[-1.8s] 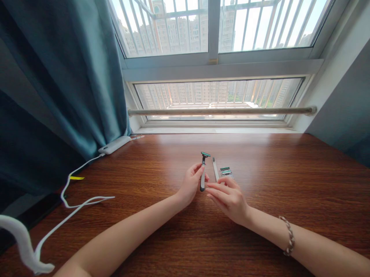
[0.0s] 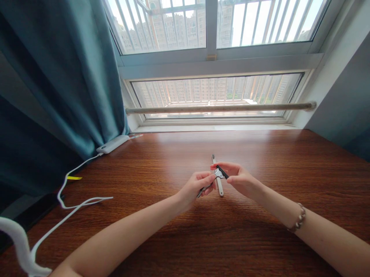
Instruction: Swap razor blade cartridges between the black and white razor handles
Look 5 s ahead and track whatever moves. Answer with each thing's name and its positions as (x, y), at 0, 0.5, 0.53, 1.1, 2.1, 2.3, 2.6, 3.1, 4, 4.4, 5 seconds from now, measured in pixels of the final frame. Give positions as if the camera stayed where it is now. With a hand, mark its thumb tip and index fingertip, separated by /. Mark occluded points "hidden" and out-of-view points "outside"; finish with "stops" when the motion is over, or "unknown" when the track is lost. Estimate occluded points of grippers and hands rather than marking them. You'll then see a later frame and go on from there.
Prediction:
black and silver razor handle: (208, 184) (205, 176) (204, 176) (197, 172) (199, 174) (199, 175) (198, 173) (196, 175) (202, 188) stops
green and black blade cartridge: (223, 172) (224, 163) (224, 163) (221, 161) (212, 178) (213, 186) stops
white toothbrush: (219, 180) (219, 180) (219, 180) (219, 180) (219, 180) (219, 180) (215, 176) (238, 177) (232, 183) stops
left hand: (215, 175)/(215, 189) (208, 165)/(212, 175) (208, 164)/(212, 173) (204, 167)/(201, 170) (201, 170)/(198, 171) (201, 170)/(199, 171) (202, 168)/(203, 173) (196, 167)/(200, 168) (200, 193)/(206, 189) (200, 192)/(205, 189) (200, 192)/(204, 195)
right hand: (226, 181)/(215, 166) (228, 168)/(220, 157) (228, 167)/(219, 158) (228, 161)/(219, 159) (212, 184)/(210, 175) (211, 191)/(213, 179) (217, 182)/(217, 177) (234, 175)/(237, 183) (243, 186)/(241, 188) (241, 186)/(242, 192) (241, 187)/(243, 196)

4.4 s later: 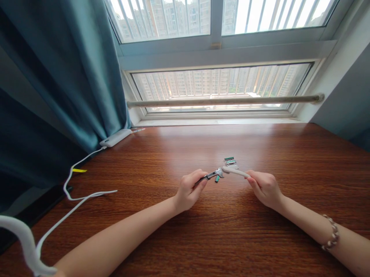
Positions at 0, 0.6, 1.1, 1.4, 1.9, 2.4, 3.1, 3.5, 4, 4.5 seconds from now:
black and silver razor handle: (208, 177) (208, 177) (207, 178) (204, 180) (208, 185) (207, 185) (206, 180) (205, 179) stops
white toothbrush: (243, 174) (245, 172) (238, 178) (238, 173) (231, 180) (235, 178) (233, 178) (234, 177) (233, 178) (238, 171)
left hand: (206, 183)/(211, 180) (207, 183)/(210, 185) (208, 179)/(209, 185) (207, 175)/(208, 183) (211, 178)/(213, 183) (211, 177)/(212, 184) (208, 175)/(215, 180) (207, 172)/(211, 182) (207, 173)/(211, 182) (207, 175)/(210, 184)
right hand: (247, 177)/(247, 183) (246, 179)/(249, 187) (243, 183)/(244, 189) (241, 182)/(244, 189) (238, 186)/(237, 189) (239, 186)/(234, 183) (240, 184)/(236, 183) (241, 183)/(237, 182) (240, 185)/(235, 181) (243, 181)/(237, 179)

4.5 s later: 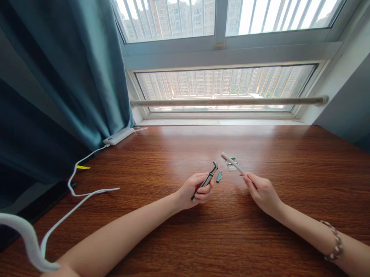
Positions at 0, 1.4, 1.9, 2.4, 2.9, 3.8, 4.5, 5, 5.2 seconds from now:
white toothbrush: (241, 172) (241, 174) (242, 174) (239, 175) (236, 177) (237, 177) (235, 176) (237, 176) (238, 175)
left hand: (209, 175)/(212, 184) (212, 179)/(216, 191) (211, 175)/(213, 178) (211, 175)/(211, 175) (210, 172)/(212, 177) (210, 174)/(216, 181) (211, 176)/(213, 177) (215, 181)/(209, 176) (216, 182)/(208, 176)

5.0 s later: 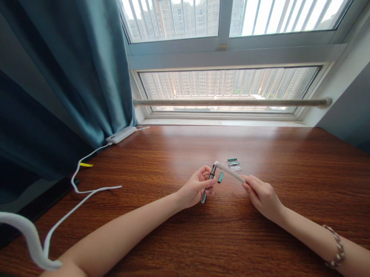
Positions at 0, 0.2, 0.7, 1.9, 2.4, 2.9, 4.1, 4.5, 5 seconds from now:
black and silver razor handle: (209, 182) (208, 180) (208, 179) (207, 179) (204, 181) (205, 182) (197, 166) (198, 168) (196, 174)
white toothbrush: (238, 177) (239, 176) (241, 173) (238, 175) (234, 181) (237, 178) (245, 169) (243, 172) (242, 172)
left hand: (217, 181)/(211, 176) (217, 182)/(210, 176) (215, 178)/(210, 176) (209, 171)/(216, 178) (210, 176)/(214, 179) (211, 181)/(214, 183) (201, 161)/(199, 168) (203, 165)/(199, 170) (201, 166)/(196, 171)
right hand: (245, 186)/(237, 179) (245, 185)/(238, 178) (247, 183)/(239, 178) (244, 184)/(238, 181) (242, 187)/(235, 181) (245, 186)/(237, 181) (251, 176)/(246, 178) (246, 178)/(242, 174) (246, 178)/(241, 178)

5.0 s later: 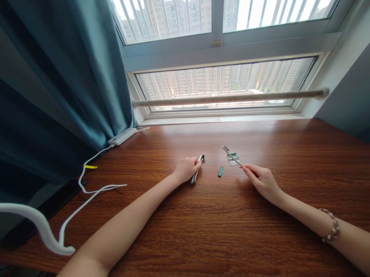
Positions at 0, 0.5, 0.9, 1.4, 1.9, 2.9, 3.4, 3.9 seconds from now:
green and black blade cartridge: (220, 172) (220, 172) (220, 172) (221, 170) (218, 174) (228, 160) (229, 158) (230, 156)
white toothbrush: (240, 165) (240, 166) (219, 183) (199, 172) (205, 183) (211, 169) (210, 170) (212, 173)
left hand: (201, 162)/(197, 167) (201, 159)/(197, 165) (230, 185)/(234, 187) (200, 155)/(205, 168) (218, 173)/(218, 179) (215, 168)/(218, 177) (215, 169)/(217, 176) (217, 171)/(219, 179)
right hand: (245, 170)/(240, 170) (245, 171)/(242, 175) (228, 194)/(227, 201) (220, 175)/(222, 169) (220, 182)/(219, 169) (228, 167)/(226, 157) (228, 166)/(227, 156) (229, 163)/(228, 155)

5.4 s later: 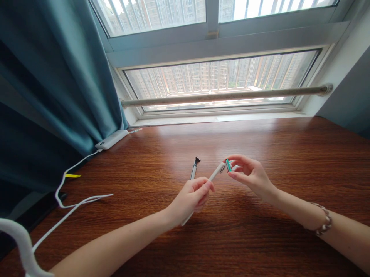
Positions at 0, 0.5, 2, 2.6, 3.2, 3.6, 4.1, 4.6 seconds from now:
green and black blade cartridge: (228, 165) (227, 166) (227, 170) (228, 167) (226, 169) (226, 172) (225, 174) (228, 167)
right hand: (229, 175)/(226, 162) (228, 175)/(225, 161) (226, 179)/(225, 164) (226, 178)/(226, 162) (226, 180)/(224, 163) (226, 183)/(227, 157) (225, 184)/(228, 153) (227, 177)/(234, 148)

